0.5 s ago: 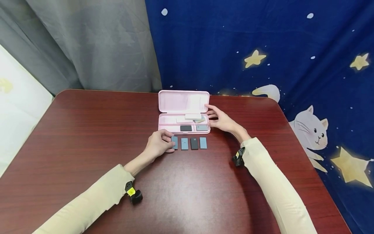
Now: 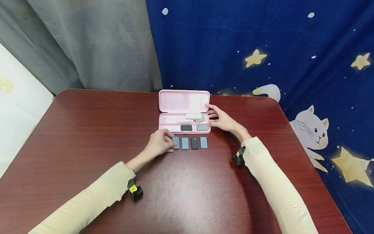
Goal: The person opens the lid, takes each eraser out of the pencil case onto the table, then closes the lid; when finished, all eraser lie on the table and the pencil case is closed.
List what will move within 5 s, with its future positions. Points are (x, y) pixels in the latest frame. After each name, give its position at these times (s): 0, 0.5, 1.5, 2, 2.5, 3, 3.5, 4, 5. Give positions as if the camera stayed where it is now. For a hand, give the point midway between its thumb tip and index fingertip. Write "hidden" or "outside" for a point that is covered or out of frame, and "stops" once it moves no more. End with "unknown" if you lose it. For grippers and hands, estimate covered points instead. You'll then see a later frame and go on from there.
black eraser: (186, 128) (186, 128) (186, 128) (186, 128) (186, 128) (186, 128) (189, 128) (189, 128) (184, 121)
left hand: (172, 141) (171, 141) (169, 127) (176, 121) (181, 122) (186, 125) (187, 127) (186, 126) (181, 117)

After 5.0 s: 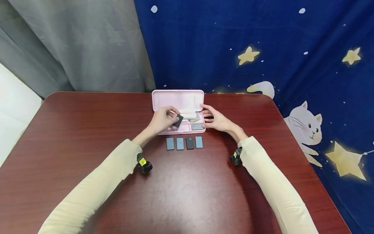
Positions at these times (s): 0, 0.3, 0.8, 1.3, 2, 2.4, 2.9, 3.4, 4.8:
black eraser: (178, 121) (175, 122) (168, 132) (160, 142) stops
left hand: (175, 117) (171, 118) (163, 128) (155, 139) (156, 142) (155, 143) (155, 143) (154, 142) (158, 130)

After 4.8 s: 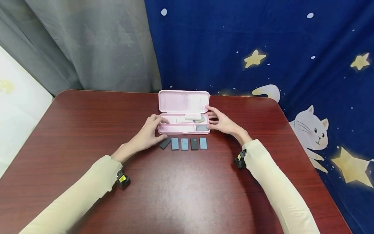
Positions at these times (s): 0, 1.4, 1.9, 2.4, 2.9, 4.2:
left hand: (164, 130) (164, 140) (158, 122) (158, 117) stops
right hand: (203, 116) (203, 116) (203, 116) (203, 116) (203, 117) (189, 115)

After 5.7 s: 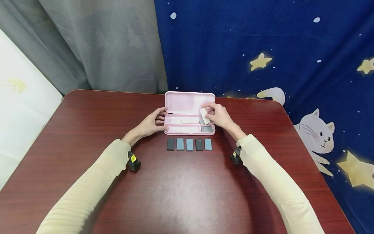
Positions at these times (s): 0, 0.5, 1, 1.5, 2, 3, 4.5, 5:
long off-white eraser: (205, 116) (210, 117) (200, 133) (178, 158) (173, 162) stops
right hand: (200, 112) (207, 115) (197, 130) (175, 154) (169, 159) (170, 159) (183, 119) (185, 118)

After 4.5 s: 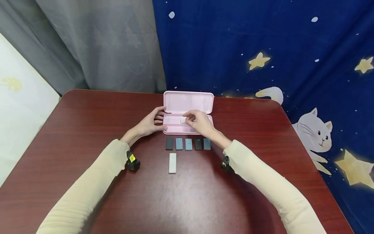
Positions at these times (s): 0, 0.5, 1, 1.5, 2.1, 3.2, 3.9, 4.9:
long white eraser: (185, 120) (185, 120) (187, 121) (189, 118) (195, 114) (188, 155) (183, 163) (183, 163)
right hand: (181, 119) (183, 118) (183, 120) (185, 115) (191, 109) (184, 149) (180, 158) (186, 147)

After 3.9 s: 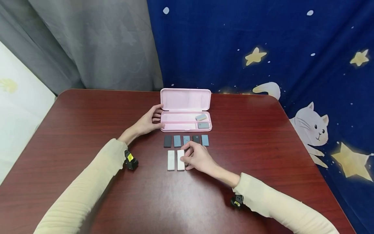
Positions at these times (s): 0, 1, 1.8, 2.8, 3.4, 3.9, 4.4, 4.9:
gray eraser: (203, 125) (203, 125) (202, 126) (202, 126) (201, 128) (192, 157) stops
right hand: (177, 155) (184, 144) (198, 124) (198, 124) (197, 124) (189, 153) stops

